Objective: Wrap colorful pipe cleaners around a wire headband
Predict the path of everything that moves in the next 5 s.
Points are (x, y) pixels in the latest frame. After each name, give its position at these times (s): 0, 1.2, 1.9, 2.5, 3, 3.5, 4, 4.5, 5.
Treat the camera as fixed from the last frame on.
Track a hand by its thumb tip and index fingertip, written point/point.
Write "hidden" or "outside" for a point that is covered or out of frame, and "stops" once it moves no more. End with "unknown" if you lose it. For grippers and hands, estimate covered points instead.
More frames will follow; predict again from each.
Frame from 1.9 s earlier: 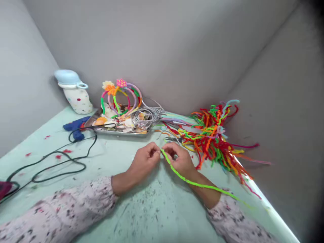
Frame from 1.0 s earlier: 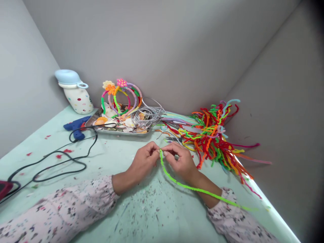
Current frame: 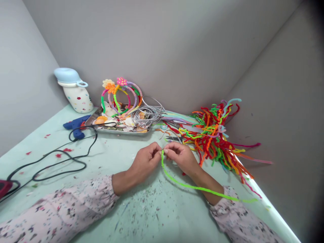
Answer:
neon green pipe cleaner: (200, 189) (210, 197) (205, 195) (206, 191) (205, 192) (206, 191) (209, 189) (208, 190) (209, 193)
right hand: (164, 151)/(164, 152) (165, 152)/(163, 153) (166, 152)/(165, 152) (167, 150)/(167, 151) (168, 148)/(168, 151) (171, 150)/(171, 154) (170, 153)/(173, 158) (169, 152)/(169, 151) (166, 153)/(168, 153)

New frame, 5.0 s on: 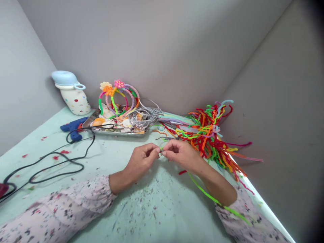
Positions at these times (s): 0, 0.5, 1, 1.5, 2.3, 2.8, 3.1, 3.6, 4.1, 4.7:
neon green pipe cleaner: (202, 190) (192, 192) (183, 134) (189, 138) (183, 145) (187, 163) (185, 171) (186, 182) stops
thin silver-white wire headband: hidden hidden (170, 143) (165, 153) (164, 141) (164, 142) (163, 142) hidden hidden hidden
left hand: (159, 150)/(159, 158) (156, 150)/(157, 155) (154, 148)/(155, 152) stops
right hand: (163, 153)/(164, 153) (161, 153)/(161, 155) (164, 146)/(162, 138) (168, 144)/(163, 139) (161, 152)/(158, 154) stops

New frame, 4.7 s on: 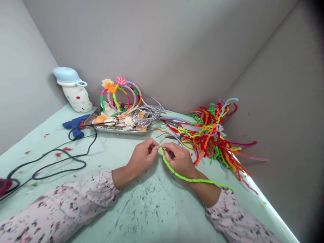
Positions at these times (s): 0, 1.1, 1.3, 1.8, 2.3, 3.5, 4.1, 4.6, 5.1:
neon green pipe cleaner: (189, 180) (190, 179) (190, 180) (189, 185) (189, 184) (191, 188) (193, 189) (193, 189) (192, 191)

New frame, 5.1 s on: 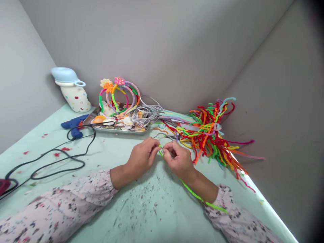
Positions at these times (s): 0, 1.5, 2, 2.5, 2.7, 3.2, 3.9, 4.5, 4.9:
neon green pipe cleaner: (189, 190) (192, 193) (192, 193) (192, 194) (192, 194) (193, 196) (176, 134) (180, 133) (187, 127)
thin silver-white wire headband: hidden hidden hidden hidden hidden hidden hidden (164, 148) (163, 156)
left hand: (158, 148)/(159, 149) (158, 143)/(159, 151) stops
right hand: (165, 150)/(164, 151) (166, 149)/(165, 149) (164, 150)/(163, 151) (163, 151)/(161, 151) (163, 151)/(161, 151) (162, 150)/(160, 149) (160, 150)/(160, 141) (158, 149)/(165, 134) (169, 140)/(168, 134)

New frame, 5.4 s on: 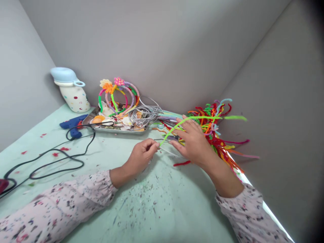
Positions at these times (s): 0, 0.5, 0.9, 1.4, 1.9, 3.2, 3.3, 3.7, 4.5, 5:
neon green pipe cleaner: (198, 117) (196, 154) (195, 157) (195, 161) (193, 164) (170, 180) (170, 179) (170, 175) (169, 167) (169, 166)
thin silver-white wire headband: (167, 153) (167, 153) (167, 156) (166, 155) (160, 151) hidden hidden (168, 148) (169, 146) (169, 145)
left hand: (159, 144)/(157, 152) (159, 145)/(158, 152) (160, 145)/(157, 154) (158, 144)/(156, 154) (158, 144)/(155, 154) (156, 143)/(152, 153) (155, 142)/(152, 152) (154, 138)/(152, 149) (157, 142)/(153, 148) (156, 141)/(153, 149)
right hand: (172, 142)/(171, 133) (165, 145)/(161, 149) (162, 144)/(161, 149) (162, 146)/(161, 151) (162, 149)/(160, 152) (161, 152)/(158, 151) (161, 152)/(156, 149) (164, 148)/(161, 145) (166, 146)/(162, 144) (166, 146)/(162, 144)

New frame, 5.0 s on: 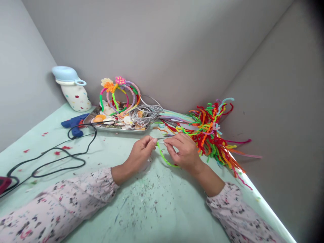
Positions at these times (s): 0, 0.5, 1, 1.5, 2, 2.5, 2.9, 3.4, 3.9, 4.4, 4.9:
neon green pipe cleaner: (170, 165) (170, 163) (165, 158) (164, 158) (160, 145) (158, 144) (158, 144) (159, 145) (161, 147) (162, 147) (169, 154)
thin silver-white wire headband: (170, 144) (166, 137) (165, 138) (168, 138) (171, 137) (174, 137) (176, 139) (177, 140) (179, 137) (181, 136) (184, 140)
left hand: (157, 140)/(154, 148) (158, 140)/(155, 148) (157, 142)/(155, 149) (158, 144)/(156, 150) (158, 144)/(155, 150) (155, 139)/(153, 147) (158, 142)/(155, 150) (160, 140)/(157, 151) (161, 142)/(159, 151) (161, 141)/(159, 149) (160, 141)/(162, 149)
right hand: (168, 145)/(164, 143) (168, 144)/(164, 142) (164, 147)/(162, 142) (163, 147)/(162, 147) (162, 147)/(164, 149) (162, 147)/(161, 143) (162, 146)/(159, 146) (163, 147)/(159, 145) (165, 146)/(162, 146) (167, 145)/(165, 138) (173, 141)/(169, 141)

